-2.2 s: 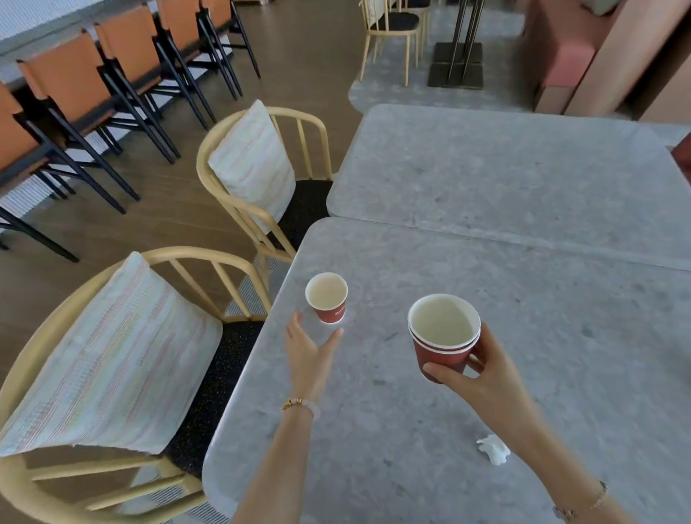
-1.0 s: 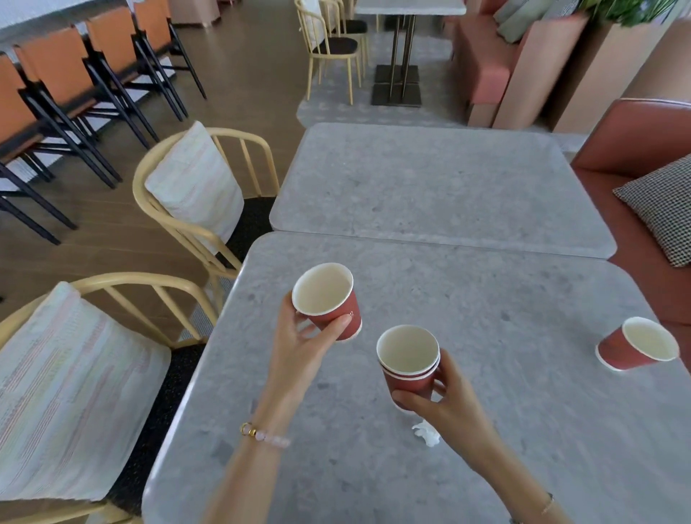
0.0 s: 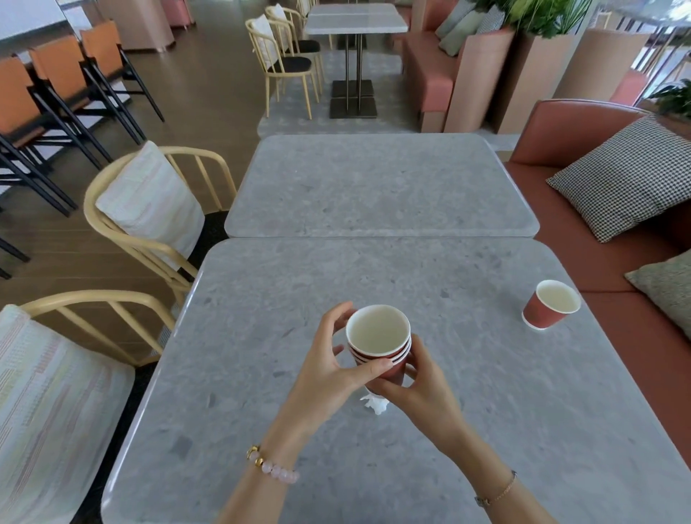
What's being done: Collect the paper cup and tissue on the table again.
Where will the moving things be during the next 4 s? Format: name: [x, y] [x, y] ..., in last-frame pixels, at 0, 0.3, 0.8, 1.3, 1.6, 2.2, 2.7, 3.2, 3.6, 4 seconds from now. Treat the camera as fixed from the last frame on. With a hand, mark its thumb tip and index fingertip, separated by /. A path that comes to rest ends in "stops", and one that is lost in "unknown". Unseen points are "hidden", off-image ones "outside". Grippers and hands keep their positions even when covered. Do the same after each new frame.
stack of red paper cups: [380, 365] [404, 345] [466, 357] [543, 369] [637, 362] outside outside outside [680, 345] [611, 351]
red paper cup: [550, 305] [550, 305] [550, 305] [550, 305] [550, 305] [550, 305] [550, 305] [550, 305] [565, 291] [570, 285]
left hand: [392, 364]/[361, 306] [379, 342]/[367, 311] [396, 338]/[390, 328] [449, 362]/[443, 342] [537, 368]/[523, 349] [603, 359]/[600, 338] [561, 334]/[515, 311] [582, 316]/[549, 294] [599, 306]/[569, 279] [611, 303]/[572, 269]
right hand: [364, 380]/[379, 337] [386, 380]/[405, 337] [437, 387]/[468, 347] [505, 396]/[544, 358] [596, 389]/[640, 347] outside [678, 364]/outside [680, 367]/[690, 327] [667, 375]/[673, 335] [609, 382]/[609, 340]

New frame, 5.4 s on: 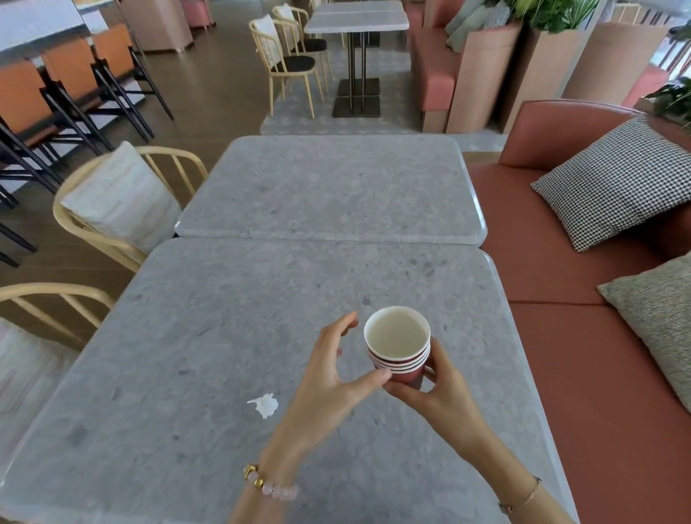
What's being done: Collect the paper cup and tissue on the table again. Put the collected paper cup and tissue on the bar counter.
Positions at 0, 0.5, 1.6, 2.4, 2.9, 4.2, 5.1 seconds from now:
stack of red paper cups: [398, 350] [398, 346] [355, 358] [337, 351] [301, 363] outside hidden
crumpled white tissue: [265, 405] [265, 405] [274, 404] [254, 356] [209, 385] hidden hidden
left hand: [393, 372]/[364, 313] [332, 344]/[330, 328] [272, 413]/[275, 386] [255, 367]/[252, 348] [214, 396]/[206, 377] unknown
right hand: [382, 385]/[400, 339] [381, 389]/[399, 340] [342, 403]/[354, 350] [322, 398]/[338, 347] [289, 417]/[300, 357] outside unknown

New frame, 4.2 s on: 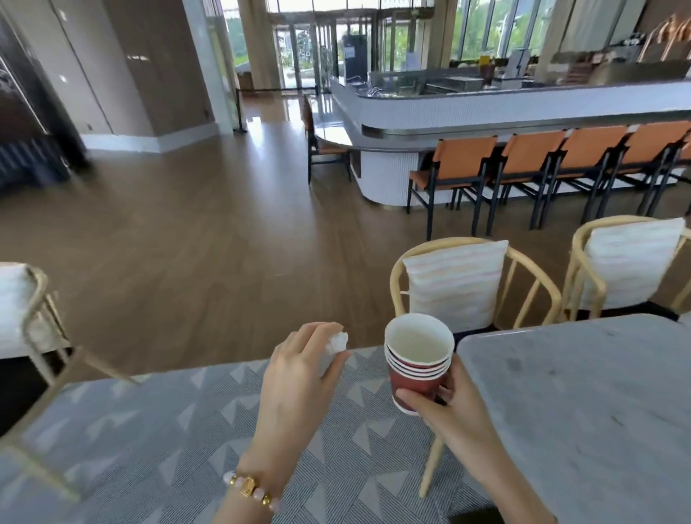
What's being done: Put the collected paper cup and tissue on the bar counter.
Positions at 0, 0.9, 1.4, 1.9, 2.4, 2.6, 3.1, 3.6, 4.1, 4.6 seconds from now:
stack of red paper cups: [418, 361] [330, 217] [329, 186] [333, 158] [358, 143] [371, 136] [405, 127] [443, 122] [495, 117] [539, 117]
crumpled white tissue: [337, 342] [289, 214] [295, 180] [305, 148] [336, 134] [351, 126] [389, 117] [427, 108] [478, 104] [525, 104]
left hand: [345, 352]/[343, 330] [294, 218]/[290, 206] [298, 184]/[296, 175] [308, 154]/[307, 147] [337, 140]/[337, 133] [353, 131]/[352, 126] [391, 124]/[393, 120] [430, 119]/[433, 114] [480, 115]/[483, 110] [527, 115]/[530, 111]
right hand: [396, 400]/[417, 351] [321, 234]/[329, 215] [321, 198]/[329, 184] [325, 169]/[333, 157] [351, 152]/[358, 141] [363, 144]/[371, 133] [398, 134]/[406, 126] [434, 127]/[445, 121] [485, 120]/[498, 117] [529, 120]/[542, 117]

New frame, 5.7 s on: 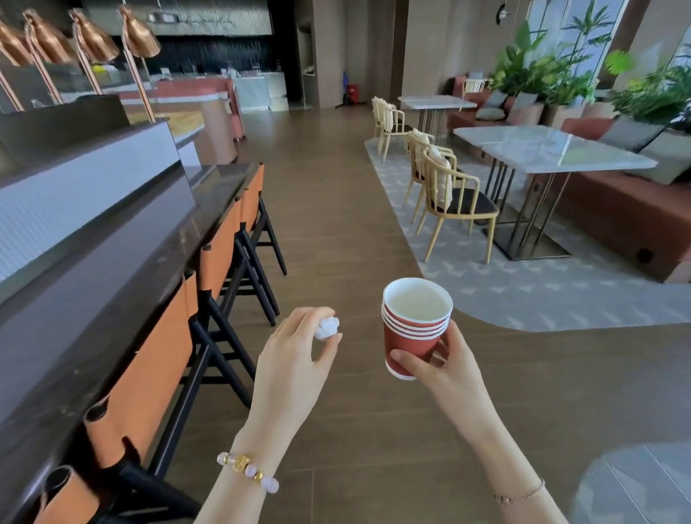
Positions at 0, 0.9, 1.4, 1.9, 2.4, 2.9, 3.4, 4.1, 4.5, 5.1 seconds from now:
stack of red paper cups: [416, 326] [365, 182] [347, 154] [340, 136] [327, 121] [316, 114] [308, 106] [287, 98] [277, 98] [258, 94]
crumpled white tissue: [326, 327] [325, 176] [317, 152] [315, 135] [307, 118] [302, 112] [293, 104] [275, 97] [267, 98] [248, 95]
left hand: [335, 339]/[332, 318] [329, 180]/[328, 171] [320, 156]/[319, 149] [317, 138]/[316, 132] [309, 121]/[308, 116] [303, 114]/[302, 110] [294, 105]/[293, 102] [276, 98]/[275, 96] [268, 99]/[267, 97] [250, 95]/[248, 94]
right hand: [392, 358]/[414, 316] [353, 194]/[366, 178] [339, 163]/[347, 152] [334, 144]/[339, 135] [322, 127]/[327, 120] [313, 119]/[316, 114] [305, 110]/[307, 106] [284, 101]/[287, 97] [275, 101]/[276, 97] [257, 97]/[257, 94]

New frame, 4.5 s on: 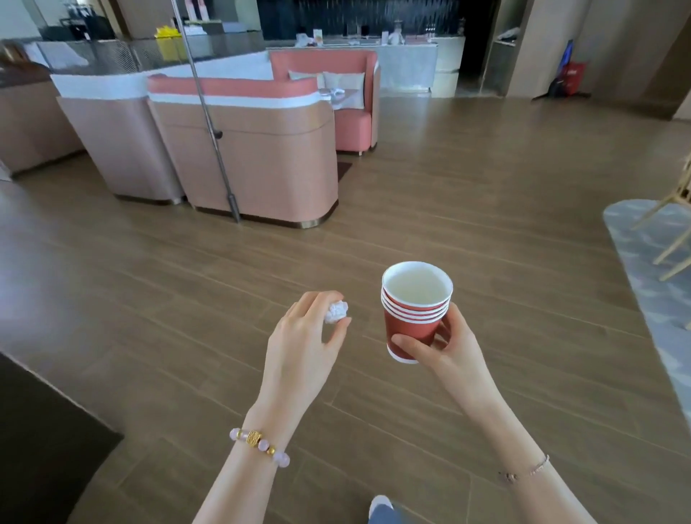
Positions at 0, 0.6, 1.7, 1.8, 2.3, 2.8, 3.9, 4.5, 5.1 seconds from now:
stack of red paper cups: [415, 310] [342, 187] [209, 120] [204, 116] [179, 110] [127, 95] [56, 93] [22, 93] outside
crumpled white tissue: [336, 311] [292, 192] [177, 122] [174, 116] [149, 114] [100, 96] [30, 95] outside outside
left hand: [343, 320]/[341, 303] [296, 196]/[293, 187] [182, 123]/[177, 118] [179, 117]/[174, 112] [153, 114]/[150, 111] [104, 97]/[100, 94] [35, 95]/[30, 92] outside outside
right hand: [393, 341]/[414, 298] [332, 205]/[340, 183] [208, 132]/[206, 118] [202, 126]/[200, 113] [178, 121]/[175, 109] [127, 103]/[124, 94] [57, 100]/[53, 92] [21, 100]/[19, 92] outside

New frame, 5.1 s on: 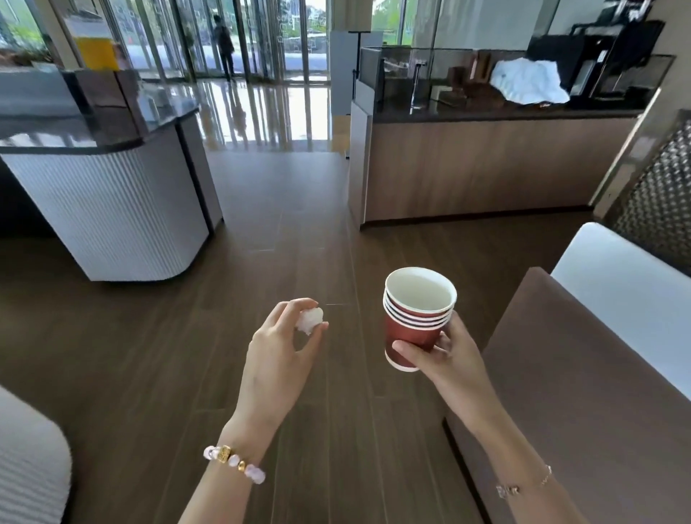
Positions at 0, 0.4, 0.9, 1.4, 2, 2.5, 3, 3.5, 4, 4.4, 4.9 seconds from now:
stack of red paper cups: [418, 318] [412, 226] [435, 175] [483, 149] [556, 143] [615, 156] outside outside outside outside outside
crumpled white tissue: [309, 320] [344, 217] [389, 160] [445, 134] [528, 124] [597, 136] [688, 167] outside outside outside outside
left hand: [324, 325]/[319, 308] [353, 219]/[350, 210] [395, 162]/[395, 155] [449, 137]/[451, 131] [530, 130]/[534, 125] [596, 144]/[604, 138] [681, 177]/outside outside outside outside outside
right hand: [395, 351]/[412, 309] [396, 246]/[410, 221] [420, 187]/[434, 173] [469, 159]/[483, 147] [538, 150]/[559, 140] [594, 162]/[620, 154] [669, 192]/outside [690, 214]/outside outside outside outside

